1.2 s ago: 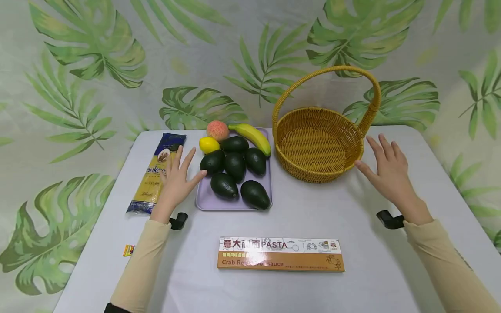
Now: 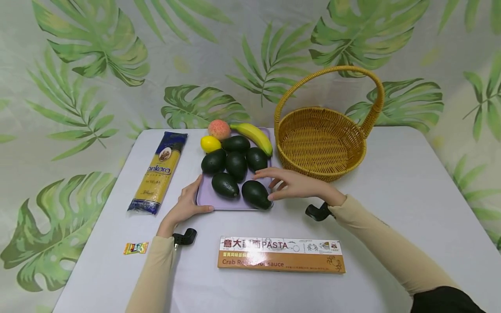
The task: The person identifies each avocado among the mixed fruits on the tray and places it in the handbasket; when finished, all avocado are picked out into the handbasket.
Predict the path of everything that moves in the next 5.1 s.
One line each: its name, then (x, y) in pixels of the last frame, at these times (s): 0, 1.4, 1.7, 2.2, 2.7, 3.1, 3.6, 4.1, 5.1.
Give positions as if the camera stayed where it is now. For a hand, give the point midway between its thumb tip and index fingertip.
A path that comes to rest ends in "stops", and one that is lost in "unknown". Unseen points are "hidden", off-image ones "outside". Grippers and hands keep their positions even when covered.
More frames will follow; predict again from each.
dark green avocado: (257, 195) (288, 173) (313, 150) (313, 132) (303, 130) (299, 132) stops
right hand: (264, 187) (289, 170) (315, 145) (314, 127) (303, 125) (297, 130) (300, 130) (306, 132) (243, 181)

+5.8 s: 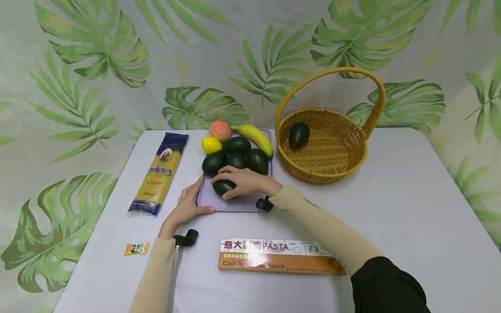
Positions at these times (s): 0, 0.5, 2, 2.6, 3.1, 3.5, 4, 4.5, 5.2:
dark green avocado: (225, 187) (233, 185) (322, 131) stops
right hand: (221, 189) (233, 187) (323, 127) (320, 126) (323, 128) (327, 127) (297, 149) (266, 160) (253, 159)

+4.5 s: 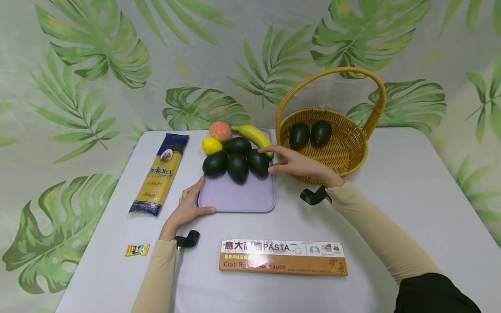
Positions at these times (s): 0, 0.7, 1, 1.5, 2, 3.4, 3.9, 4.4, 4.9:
dark green avocado: (258, 162) (257, 162) (257, 162) (263, 167) (302, 150) (341, 136) (338, 142) stops
right hand: (267, 161) (253, 159) (254, 161) (260, 164) (307, 146) (338, 129) (338, 134) (336, 140) (300, 162)

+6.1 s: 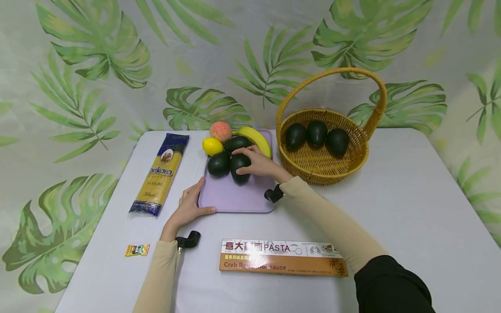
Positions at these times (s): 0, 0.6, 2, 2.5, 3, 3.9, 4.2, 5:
dark green avocado: (240, 168) (248, 169) (321, 148) (308, 154) (297, 156) stops
right hand: (238, 163) (246, 166) (322, 144) (307, 150) (304, 152) (275, 155) (256, 150) (237, 149)

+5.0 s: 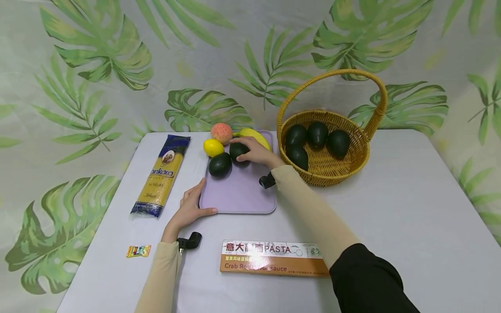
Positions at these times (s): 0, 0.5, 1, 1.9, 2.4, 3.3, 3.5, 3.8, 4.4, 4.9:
dark green avocado: (240, 153) (241, 155) (254, 155) (333, 152) (326, 154) (319, 159) stops
right hand: (237, 150) (239, 151) (254, 154) (334, 147) (326, 150) (326, 149) (325, 144) (303, 150) (248, 167) (230, 162)

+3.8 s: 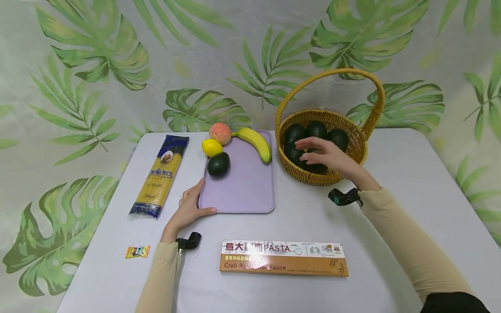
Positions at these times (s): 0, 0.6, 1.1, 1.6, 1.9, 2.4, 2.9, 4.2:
dark green avocado: (218, 164) (218, 164) (218, 164) (219, 166) (221, 166) (254, 161) (327, 155) hidden
right hand: (302, 150) (247, 167) (228, 162) (217, 160) (220, 162) (254, 158) (327, 151) unknown

